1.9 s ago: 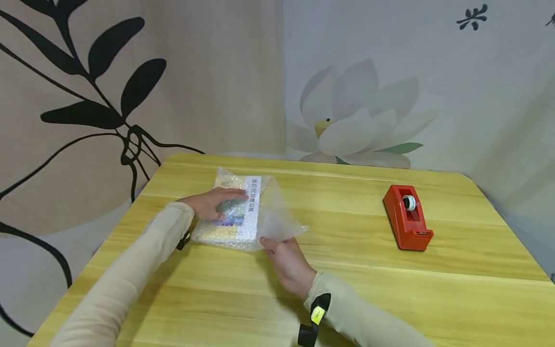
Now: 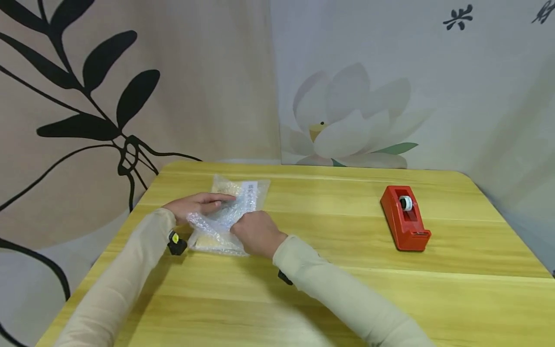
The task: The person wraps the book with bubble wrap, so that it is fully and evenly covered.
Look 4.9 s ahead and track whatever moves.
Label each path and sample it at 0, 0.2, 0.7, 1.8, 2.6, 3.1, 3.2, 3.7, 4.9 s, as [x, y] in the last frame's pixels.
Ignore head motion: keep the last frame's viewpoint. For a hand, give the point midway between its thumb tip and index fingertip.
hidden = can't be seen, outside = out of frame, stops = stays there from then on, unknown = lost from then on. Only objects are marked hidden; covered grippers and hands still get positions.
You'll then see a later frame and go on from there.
left hand: [224, 202] [224, 202] [224, 216] stops
right hand: [239, 236] [236, 234] [234, 232] [230, 229] [244, 228] [321, 224] [339, 224] [412, 227] [414, 205]

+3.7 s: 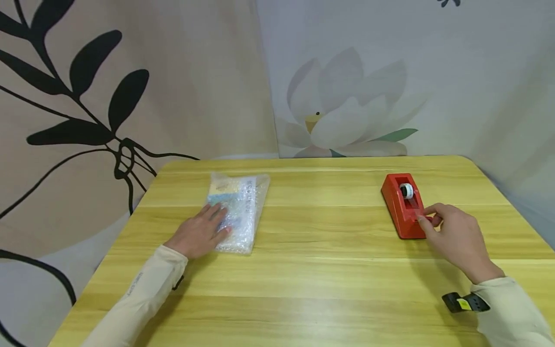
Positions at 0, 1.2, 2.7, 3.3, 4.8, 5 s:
strip of clear tape: hidden [417, 193] [423, 215] [422, 222] [420, 224] [399, 237]
right hand: [413, 216] [415, 194] [427, 216] [424, 230] [412, 226] [397, 239]

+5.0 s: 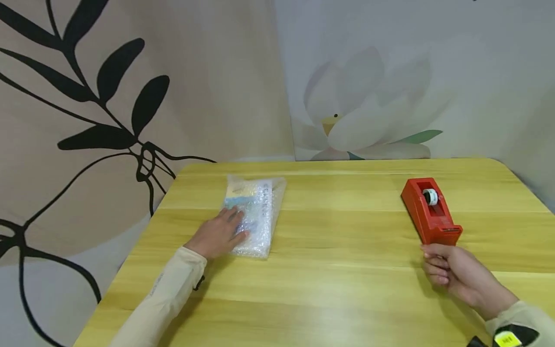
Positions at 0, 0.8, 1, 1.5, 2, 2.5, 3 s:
strip of clear tape: [423, 246] [271, 207] [254, 203] [249, 203] [250, 203] [250, 202] [256, 205]
left hand: [240, 221] [238, 228] [234, 231] [236, 225] [243, 216] stops
right hand: [421, 248] [267, 216] [249, 207] [246, 207] [249, 209] [250, 209] [261, 211]

